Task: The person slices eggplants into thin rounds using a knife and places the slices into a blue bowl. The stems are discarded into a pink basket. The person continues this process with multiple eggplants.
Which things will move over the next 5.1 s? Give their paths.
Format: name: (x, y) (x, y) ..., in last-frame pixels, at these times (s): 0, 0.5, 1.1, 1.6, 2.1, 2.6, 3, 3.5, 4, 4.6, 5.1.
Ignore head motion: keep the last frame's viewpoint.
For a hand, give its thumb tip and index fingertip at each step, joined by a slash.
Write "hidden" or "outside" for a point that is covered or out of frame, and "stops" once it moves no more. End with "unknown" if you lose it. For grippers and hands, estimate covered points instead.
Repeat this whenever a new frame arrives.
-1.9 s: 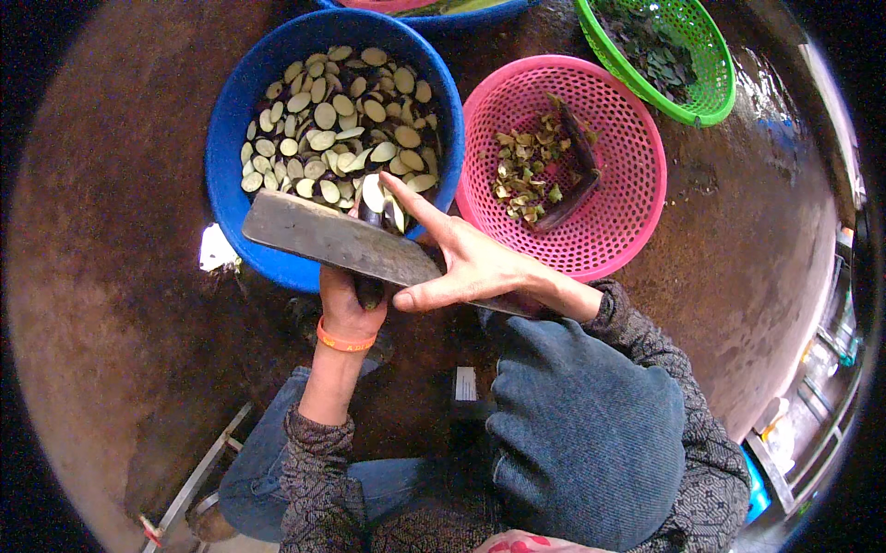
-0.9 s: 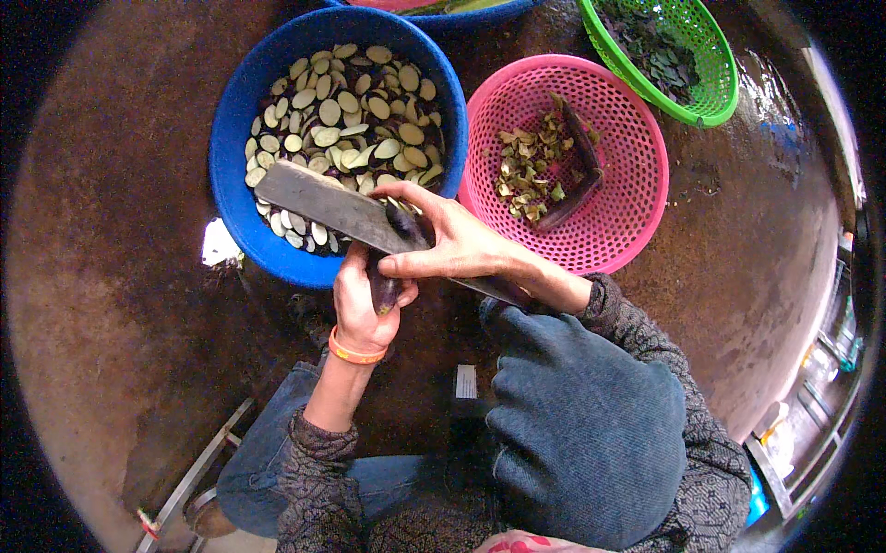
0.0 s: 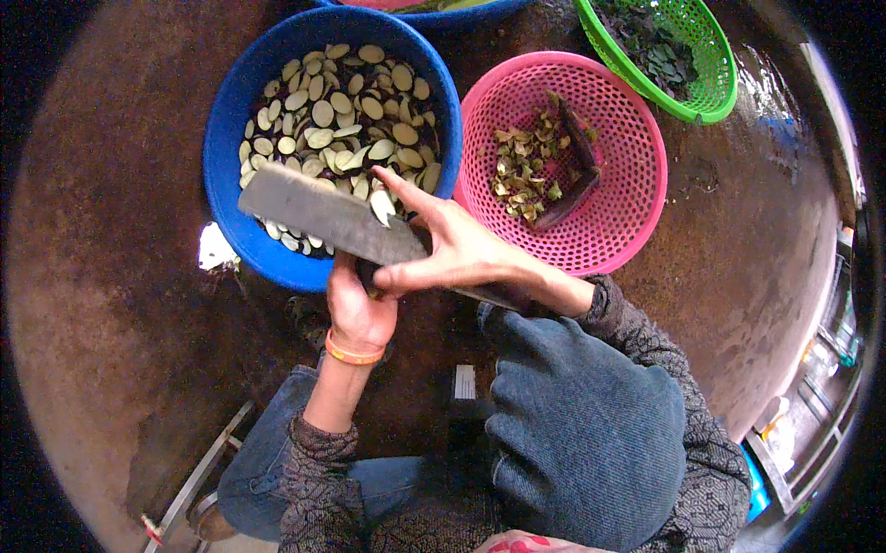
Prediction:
large knife: (371, 238) (365, 262) (377, 221) (373, 247) (368, 258) (377, 230) (397, 195) (369, 266) (379, 232) (388, 203) (435, 150)
purple eggplant: (375, 256) (366, 222) (359, 253) (378, 233) (366, 227) (387, 248) (368, 254) (367, 224) (400, 234) (343, 230) hidden
left hand: (334, 239)/(360, 210) (326, 231)/(354, 203) (328, 234)/(353, 218) (342, 238)/(368, 215) (330, 220)/(366, 189) (359, 232)/(382, 230) (344, 229)/(370, 226) (337, 210)/(369, 187) (363, 227)/(370, 204) (329, 212)/(339, 200) (373, 164)/(367, 126)
right hand: (385, 285)/(384, 164) (391, 304)/(383, 170) (380, 265)/(382, 184) (380, 283)/(366, 199) (390, 310)/(382, 180) (386, 272)/(379, 221) (398, 239)/(416, 151) (387, 312)/(371, 188) (383, 272)/(370, 205) (370, 207)/(352, 190) (444, 181)/(417, 180)

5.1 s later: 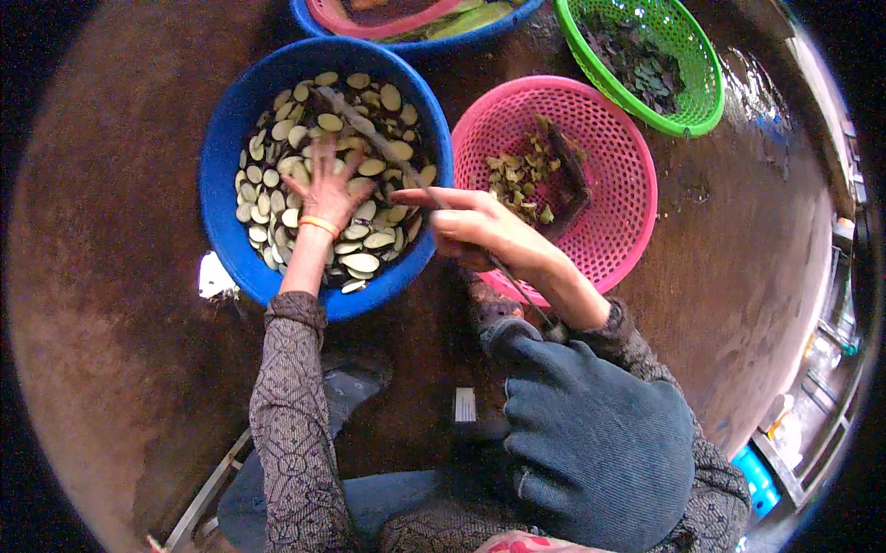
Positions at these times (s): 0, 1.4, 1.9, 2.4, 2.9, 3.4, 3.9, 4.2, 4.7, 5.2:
large knife: (422, 187) (613, 185) (655, 202) (650, 200) (559, 193) (528, 205) (515, 222) (523, 214) (522, 214) (511, 224)
purple eggplant: (568, 214) (568, 214) (568, 214) (559, 201) (519, 204) (490, 219) (479, 226) (476, 228) stops
left hand: (365, 192)/(357, 154) (388, 239)/(396, 208) (420, 161)/(408, 157) (551, 222)/(545, 193) (519, 194)/(524, 167) (474, 236)/(494, 195) (474, 244)/(482, 200) (469, 246)/(478, 206) (464, 246)/(473, 209) (468, 238)/(480, 203)
right hand: (432, 220)/(406, 215) (637, 181)/(568, 168) (679, 195)/(611, 173) (662, 211)/(606, 179) (563, 246)/(553, 178) (543, 262)/(517, 196) (538, 275)/(519, 188) (535, 277)/(510, 203) (542, 295)/(510, 202) (533, 287)/(510, 200)

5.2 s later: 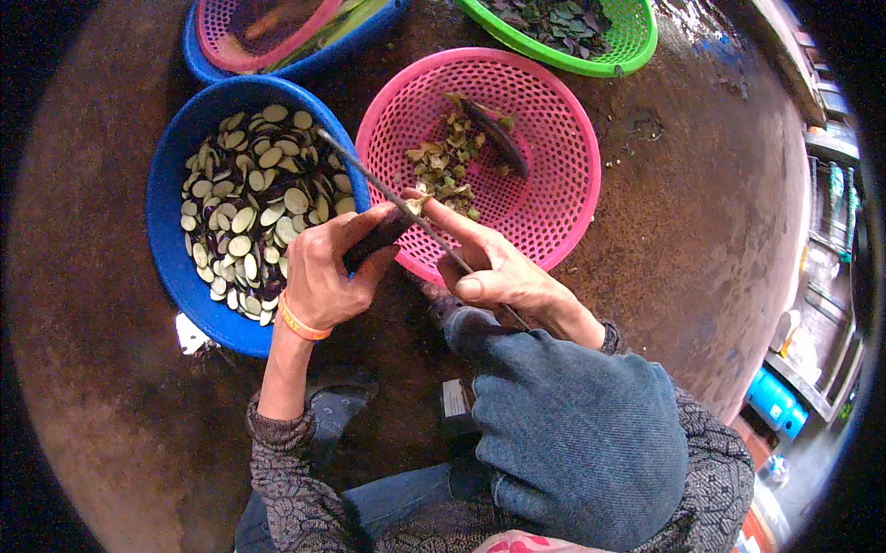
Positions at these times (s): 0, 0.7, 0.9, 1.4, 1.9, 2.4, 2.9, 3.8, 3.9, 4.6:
large knife: (422, 225) (463, 187) (464, 184) (348, 276) (300, 322) (286, 327) (292, 284) (288, 294) (287, 299) (294, 287)
purple eggplant: (371, 243) (383, 254) (366, 265) (323, 300) (301, 346) (283, 341) (318, 369) (295, 353) (289, 342) (307, 351)
left hand: (389, 248)/(391, 210) (380, 242)/(397, 205) (336, 223)/(369, 188) (290, 262)/(319, 236) (258, 316)/(275, 274) (244, 312)/(263, 284) (277, 322)/(302, 304) (263, 322)/(277, 299) (259, 320)/(268, 292) (275, 316)/(304, 306)
right hand: (449, 291)/(425, 196) (475, 231)/(442, 187) (471, 235)/(455, 165) (375, 335)/(347, 192) (330, 368)/(278, 247) (317, 373)/(271, 250) (294, 330)/(277, 234) (292, 337)/(285, 225) (296, 344)/(285, 219) (296, 327)/(302, 278)

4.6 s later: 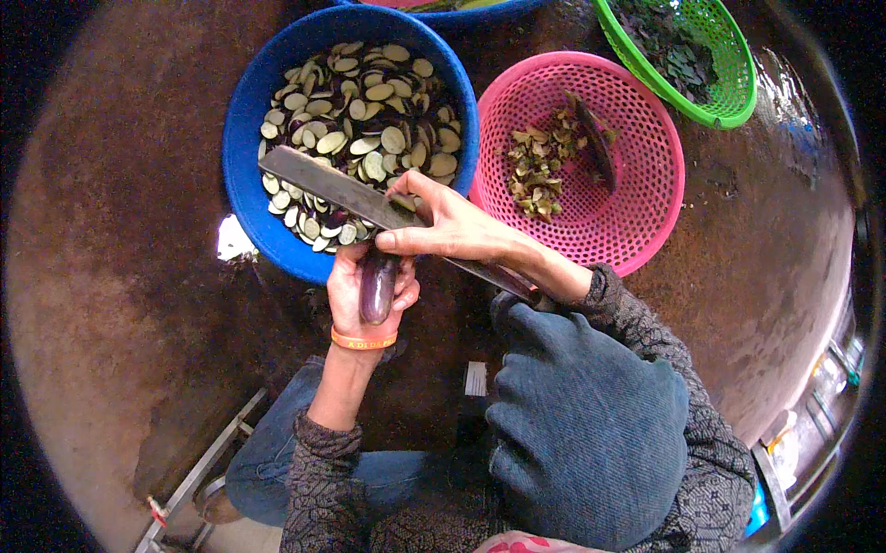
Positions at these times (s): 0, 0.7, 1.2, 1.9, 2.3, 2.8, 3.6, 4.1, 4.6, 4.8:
large knife: (385, 213) (371, 251) (391, 217) (383, 218) (401, 196) (375, 251) (394, 202) (374, 244) (377, 234) (399, 193)
purple eggplant: (379, 276) (363, 239) (376, 257) (381, 272) (361, 245) (373, 217) (367, 254) (382, 228) (373, 270) (371, 266)
left hand: (354, 235)/(389, 234) (313, 238)/(340, 212) (346, 230)/(371, 210) (354, 230)/(386, 233) (332, 222)/(365, 216) (336, 216)/(358, 201) (343, 230)/(370, 228) (340, 231)/(359, 214) (346, 234)/(380, 242) (347, 235)/(377, 235)
right hand: (381, 248)/(389, 209) (383, 299)/(378, 168) (393, 262)/(399, 164) (384, 256)/(391, 214) (396, 226)/(423, 155) (385, 293)/(379, 171) (389, 239)/(419, 139) (382, 285)/(376, 191) (380, 271)/(388, 220) (391, 220)/(409, 159)

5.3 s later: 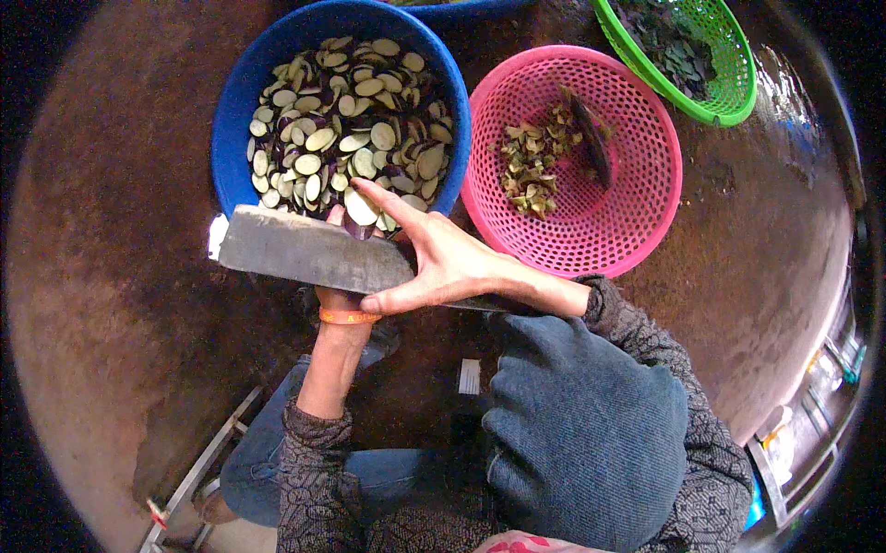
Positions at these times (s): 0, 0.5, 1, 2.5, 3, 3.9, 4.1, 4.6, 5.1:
large knife: (360, 265) (366, 223) (354, 275) (358, 260) (361, 248) (466, 120) (592, 117) (682, 177) (678, 161)
purple eggplant: (359, 224) (366, 269) (353, 224) (365, 227) (380, 232) hidden hidden hidden hidden
purple eggplant with green stem: (592, 137) (592, 137) (592, 137) (592, 137) (592, 137) (592, 137) (592, 137) (592, 137) (542, 165)
pile of eggplant slices: (349, 131) (349, 131) (349, 131) (349, 131) (349, 131) (350, 138) (349, 137) (375, 115) (375, 115)
left hand: (327, 223)/(345, 200) (345, 235)/(368, 239) (324, 210)/(349, 185) (335, 221)/(359, 201) (338, 237)/(365, 226) (431, 188)/(438, 150) (394, 148)/(400, 113) (460, 61)/(440, 80) (556, 160)/(557, 154)
right hand: (372, 310)/(364, 175) (372, 262)/(372, 209) (376, 317)/(362, 185) (370, 309)/(356, 194) (363, 282)/(371, 216) (461, 158)/(462, 108) (595, 133)/(559, 93) (708, 166)/(661, 120) (697, 169)/(649, 126)

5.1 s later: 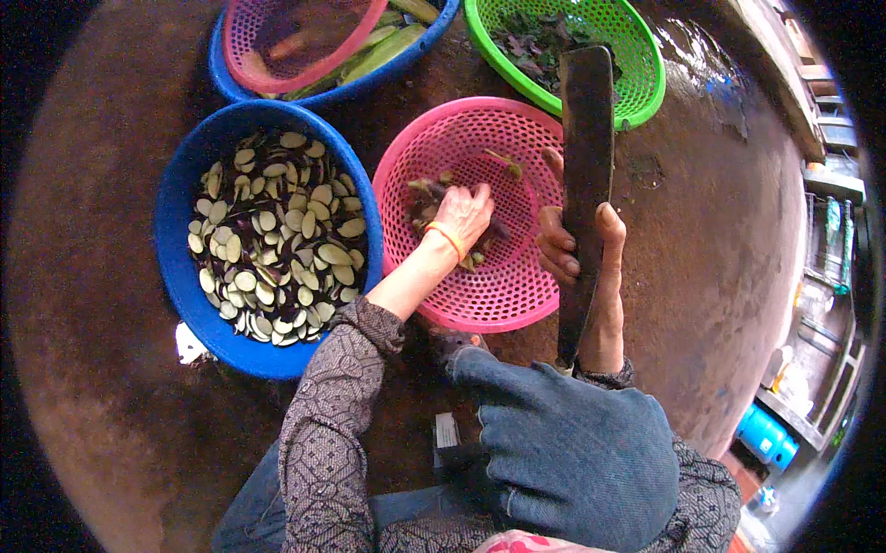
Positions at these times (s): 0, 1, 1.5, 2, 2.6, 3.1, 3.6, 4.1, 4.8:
large knife: (586, 194) (409, 250) (409, 253) (385, 281) (406, 260) (392, 276) (439, 229) (404, 263) (431, 250)
purple eggplant with green stem: (464, 221) (396, 237) (382, 262) (364, 268) (363, 280) (367, 284) (377, 276) (386, 280) (386, 271)
left hand: (477, 211)/(477, 205) (400, 254)/(397, 211) (386, 280)/(385, 242) (375, 278)/(377, 247) (385, 287)/(365, 235) (370, 278)/(374, 247) (372, 276)/(388, 248) (389, 271)/(391, 271) (394, 271)/(393, 243)
right hand: (605, 199)/(551, 163) (429, 321)/(425, 201) (423, 319)/(429, 207) (402, 346)/(408, 204) (411, 316)/(399, 221) (427, 352)/(413, 199) (447, 302)/(428, 215) (429, 326)/(421, 238) (456, 321)/(417, 227)

